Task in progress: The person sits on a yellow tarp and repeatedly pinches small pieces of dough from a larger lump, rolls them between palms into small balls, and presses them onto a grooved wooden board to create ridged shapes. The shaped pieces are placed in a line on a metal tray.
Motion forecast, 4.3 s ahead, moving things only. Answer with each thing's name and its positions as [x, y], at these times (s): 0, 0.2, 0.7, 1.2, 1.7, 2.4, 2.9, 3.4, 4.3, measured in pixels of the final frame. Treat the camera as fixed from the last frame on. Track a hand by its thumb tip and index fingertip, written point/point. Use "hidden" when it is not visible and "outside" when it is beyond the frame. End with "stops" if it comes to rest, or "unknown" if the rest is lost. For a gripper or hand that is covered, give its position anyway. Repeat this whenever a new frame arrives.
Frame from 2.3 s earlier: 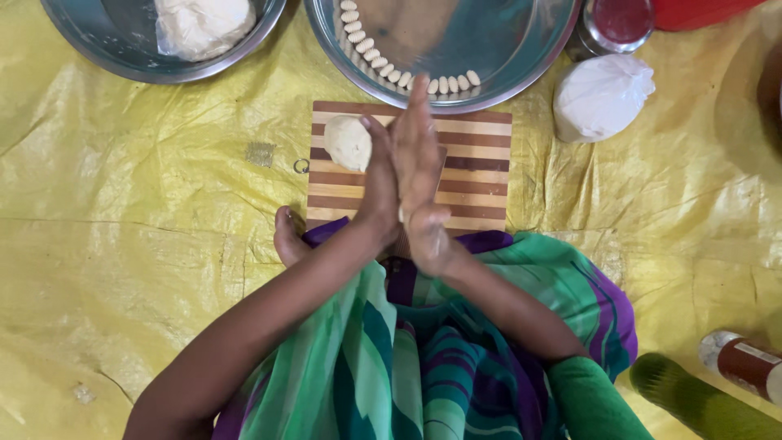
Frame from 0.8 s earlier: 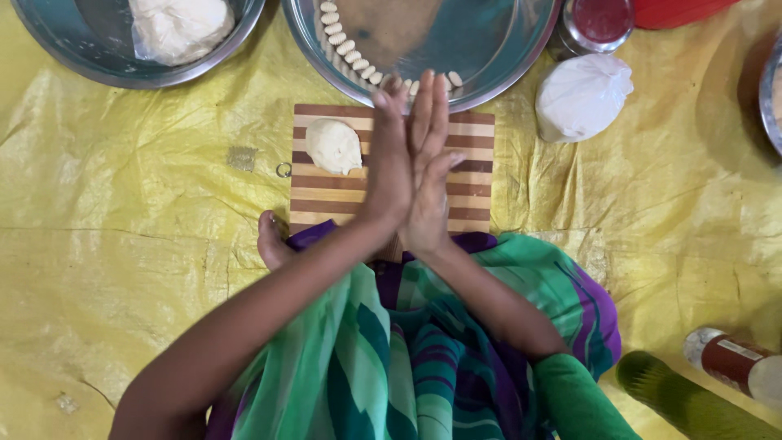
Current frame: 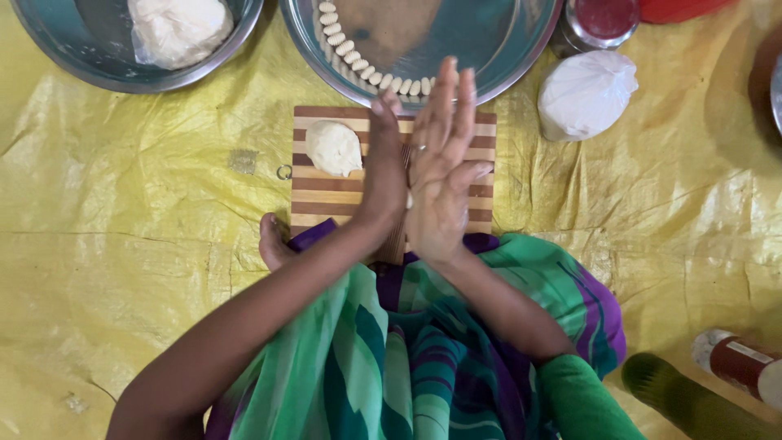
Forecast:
grooved wooden board: [397, 226] [397, 226] [397, 226] [397, 226] [397, 226] [406, 186] stops
small dough piece: [409, 202] hidden hidden hidden hidden [469, 134] [473, 119] [465, 125] [439, 145]
left hand: [375, 107]/[390, 86] [377, 104]/[387, 84] [381, 105]/[398, 85] [378, 105]/[396, 83] [383, 115]/[398, 97] [423, 227]/[376, 180] [408, 236]/[373, 194] [421, 217]/[388, 203] [428, 215]/[401, 207]
right hand: [478, 159]/[464, 80] [465, 150]/[451, 79] [462, 155]/[453, 82] [456, 159]/[444, 89] [455, 162]/[457, 92] [472, 126]/[463, 110] [473, 121]/[468, 117] [466, 121]/[459, 124] [436, 146]/[438, 137]

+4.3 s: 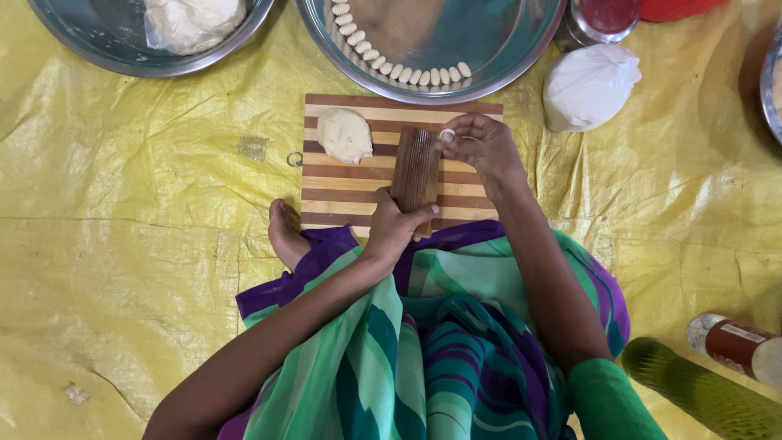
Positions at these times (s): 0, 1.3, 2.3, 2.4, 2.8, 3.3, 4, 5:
small dough piece: [447, 136] [421, 167] [424, 139] [423, 137] [433, 132] [485, 58] [485, 70] [480, 74]
left hand: [437, 205]/[408, 198] [439, 211]/[411, 201] [430, 213]/[405, 199] [430, 212]/[405, 200] [423, 216]/[394, 203] [379, 218]/[381, 206] [364, 209]/[369, 201] [358, 166]/[369, 134]
right hand: [445, 137]/[446, 128] [421, 170]/[433, 144] [439, 144]/[426, 128] [435, 145]/[425, 127] [440, 130]/[436, 121] [498, 51]/[490, 43] [496, 58]/[485, 57] [384, 159]/[383, 139]

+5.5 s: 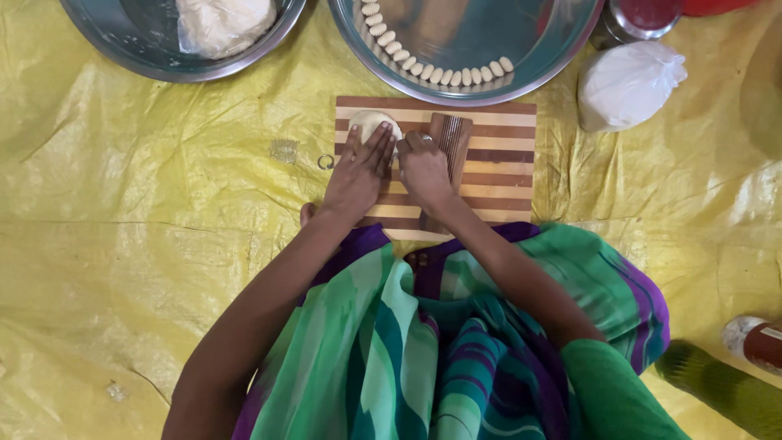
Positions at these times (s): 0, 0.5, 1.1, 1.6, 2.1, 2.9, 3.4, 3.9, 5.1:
left hand: [383, 170]/[391, 135] [380, 172]/[388, 137] [375, 172]/[386, 136] [374, 172]/[383, 136] [377, 170]/[384, 134] [370, 132]/[381, 118] [383, 142]/[392, 106] [398, 139]/[420, 110] [460, 110]/[417, 48]
right hand: [405, 160]/[401, 149] [398, 169]/[402, 165] [397, 167]/[397, 156] [394, 162]/[399, 152] [402, 160]/[400, 152] [398, 153]/[394, 143] [399, 167]/[380, 151] [454, 199]/[434, 110] [572, 159]/[529, 77]

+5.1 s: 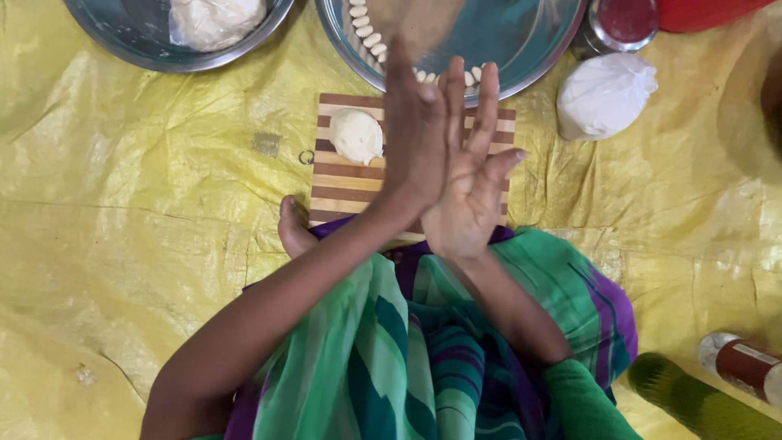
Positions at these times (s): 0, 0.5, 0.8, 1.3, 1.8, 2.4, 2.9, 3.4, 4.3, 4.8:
small dough piece: hidden hidden hidden hidden [481, 91] [455, 152] [450, 145] [431, 167] [423, 168] [423, 153]
left hand: [439, 102]/[404, 46] [461, 122]/[411, 54] [457, 113]/[411, 57] [446, 100]/[400, 53] [418, 184]/[388, 155] [423, 229]/[390, 173] [434, 225]/[406, 200] [436, 225]/[418, 210] [435, 227]/[412, 210] [431, 230]/[417, 224]
right hand: [541, 151]/[505, 75] [544, 153]/[512, 77] [539, 147]/[503, 74] [509, 131]/[487, 70] [478, 105]/[463, 109] [461, 149]/[451, 146] [452, 145]/[445, 141] [429, 172]/[429, 156] [421, 175]/[431, 143] [423, 152]/[436, 129]

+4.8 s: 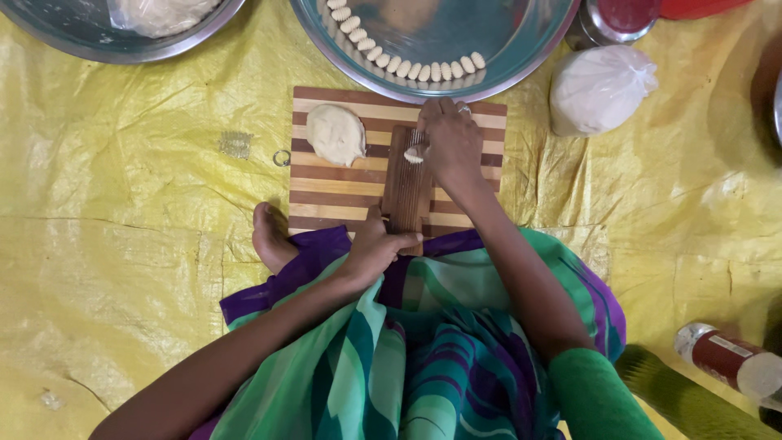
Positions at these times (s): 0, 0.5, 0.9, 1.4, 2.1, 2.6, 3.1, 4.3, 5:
grooved wooden board: [407, 187] [408, 187] [409, 186] [408, 184] [456, 140] stops
small dough piece: [413, 155] [417, 143] [419, 142] [427, 126] [495, 42] [499, 45] [548, 17] stops
left hand: [421, 236]/[405, 228] [418, 236]/[394, 207] [418, 235]/[393, 209] [415, 233]/[390, 206] [399, 228]/[383, 206] [392, 219]/[383, 203] [317, 226]/[312, 218] [204, 210]/[196, 199] [377, 154]/[392, 116]
right hand: [412, 152]/[426, 128] [425, 134]/[424, 123] [421, 154]/[413, 134] [440, 129]/[434, 115] [508, 37]/[502, 27] [517, 45]/[504, 35] [563, 158]/[568, 149] [558, 195]/[560, 191] [391, 136]/[402, 99]

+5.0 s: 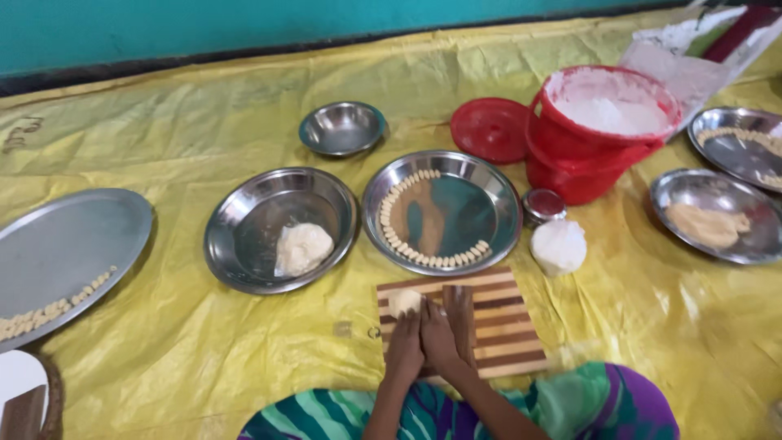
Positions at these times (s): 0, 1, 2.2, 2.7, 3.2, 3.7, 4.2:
right hand: [421, 325]/[422, 299] [432, 317]/[429, 306] stops

